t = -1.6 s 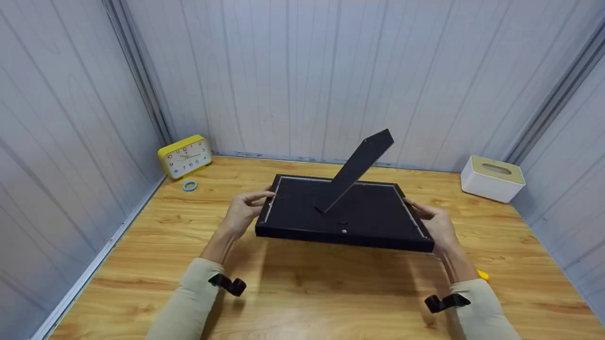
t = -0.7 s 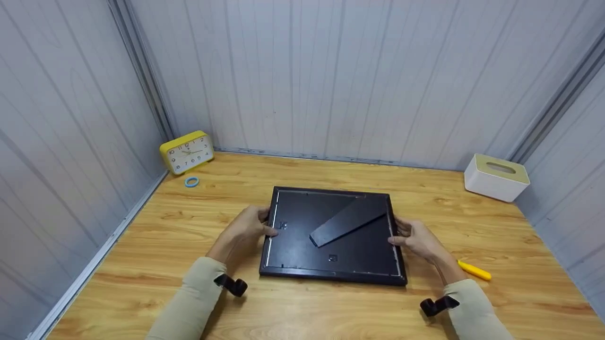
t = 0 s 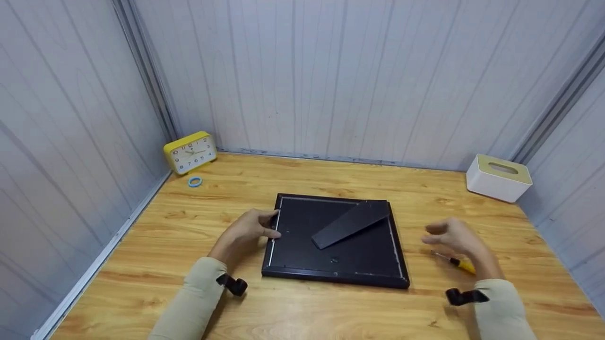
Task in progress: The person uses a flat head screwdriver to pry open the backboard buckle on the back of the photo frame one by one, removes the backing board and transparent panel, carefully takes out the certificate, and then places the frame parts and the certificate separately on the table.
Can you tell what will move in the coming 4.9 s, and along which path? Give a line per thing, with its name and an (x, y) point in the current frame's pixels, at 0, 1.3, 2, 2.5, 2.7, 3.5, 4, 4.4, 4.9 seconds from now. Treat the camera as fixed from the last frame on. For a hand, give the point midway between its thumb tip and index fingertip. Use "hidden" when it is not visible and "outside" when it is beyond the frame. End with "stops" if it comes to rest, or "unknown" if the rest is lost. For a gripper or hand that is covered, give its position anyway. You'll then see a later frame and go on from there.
yellow-handled flat head screwdriver: (459, 263) (444, 233) (385, 214) (324, 199) (314, 203) (305, 203) (297, 194) (281, 178) (279, 180)
right hand: (418, 233) (444, 230) (388, 215) (328, 203) (316, 206) (305, 208) (295, 200) (281, 191) (282, 194)

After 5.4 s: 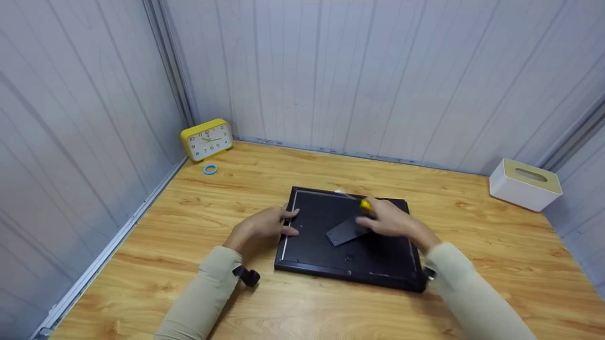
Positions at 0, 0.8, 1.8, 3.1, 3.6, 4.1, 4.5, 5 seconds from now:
black photo frame: (349, 238) (350, 237) (348, 246) (357, 250) (359, 248) stops
yellow-handled flat head screwdriver: (362, 202) (419, 237) (414, 240) (400, 237) (401, 232) (366, 232) (353, 250) (347, 256)
left hand: (297, 219) (289, 234) (285, 215) (307, 242) unknown
right hand: (354, 206) (407, 240) (405, 244) (396, 246) (395, 241) (364, 234) (353, 252) (346, 257)

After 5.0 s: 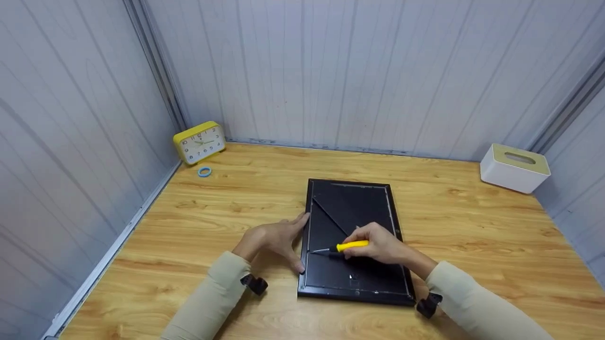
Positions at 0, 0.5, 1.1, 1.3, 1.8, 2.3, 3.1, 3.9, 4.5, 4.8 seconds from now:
black photo frame: (353, 236) (352, 236) (353, 245) (353, 244) (351, 236) (353, 237) (360, 242) (359, 246) stops
yellow-handled flat head screwdriver: (341, 247) (338, 245) (311, 226) (314, 225) (346, 241) (396, 225) (416, 228) (433, 226) (415, 231) (411, 230)
left hand: (304, 238) (305, 238) (307, 237) (306, 237) (305, 237) (305, 226) (300, 229) (288, 218) (292, 235) (292, 231)
right hand: (341, 248) (336, 247) (305, 233) (307, 233) (345, 240) (388, 230) (404, 238) (419, 235) (407, 230) (404, 229)

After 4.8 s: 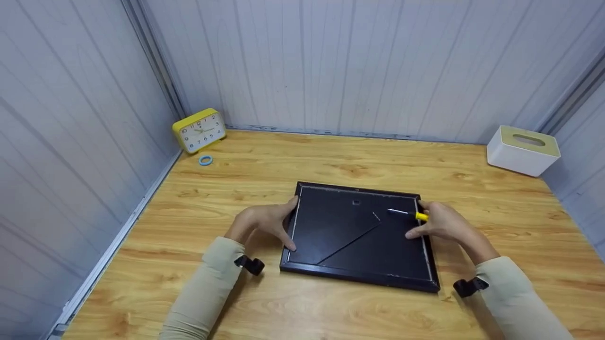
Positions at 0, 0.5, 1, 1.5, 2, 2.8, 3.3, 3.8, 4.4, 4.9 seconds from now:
yellow-handled flat head screwdriver: (416, 215) (411, 186) (340, 179) (328, 193) (327, 194) (300, 171) (298, 171) (371, 196) (411, 218) (397, 233)
right hand: (409, 215) (409, 191) (340, 182) (326, 193) (325, 194) (296, 181) (296, 180) (367, 197) (405, 225) (391, 235)

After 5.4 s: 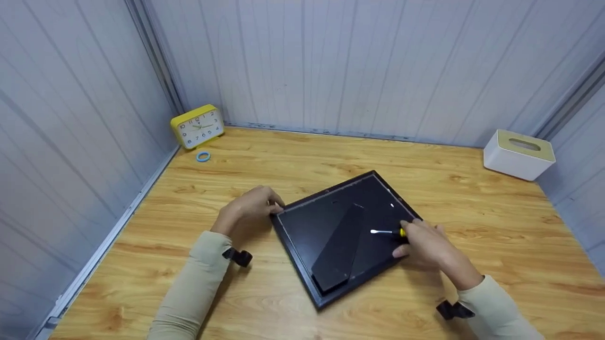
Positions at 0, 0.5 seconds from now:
yellow-handled flat head screwdriver: (398, 232) (386, 255)
right hand: (393, 237) (379, 253)

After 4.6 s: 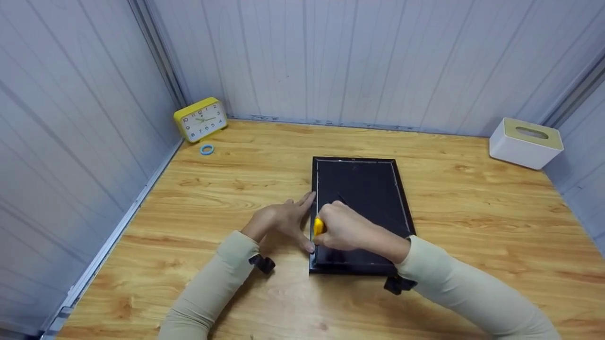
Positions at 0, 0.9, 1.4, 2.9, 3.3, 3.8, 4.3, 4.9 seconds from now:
yellow-handled flat head screwdriver: (319, 229) (359, 173) (344, 168) (329, 146) (321, 142) (363, 169) (408, 212) (405, 214)
left hand: (313, 218) (313, 206) (320, 196) (320, 197) (320, 196) (319, 198) stops
right hand: (318, 240) (356, 176) (342, 168) (323, 155) (317, 151) (367, 174) (395, 208) (394, 208)

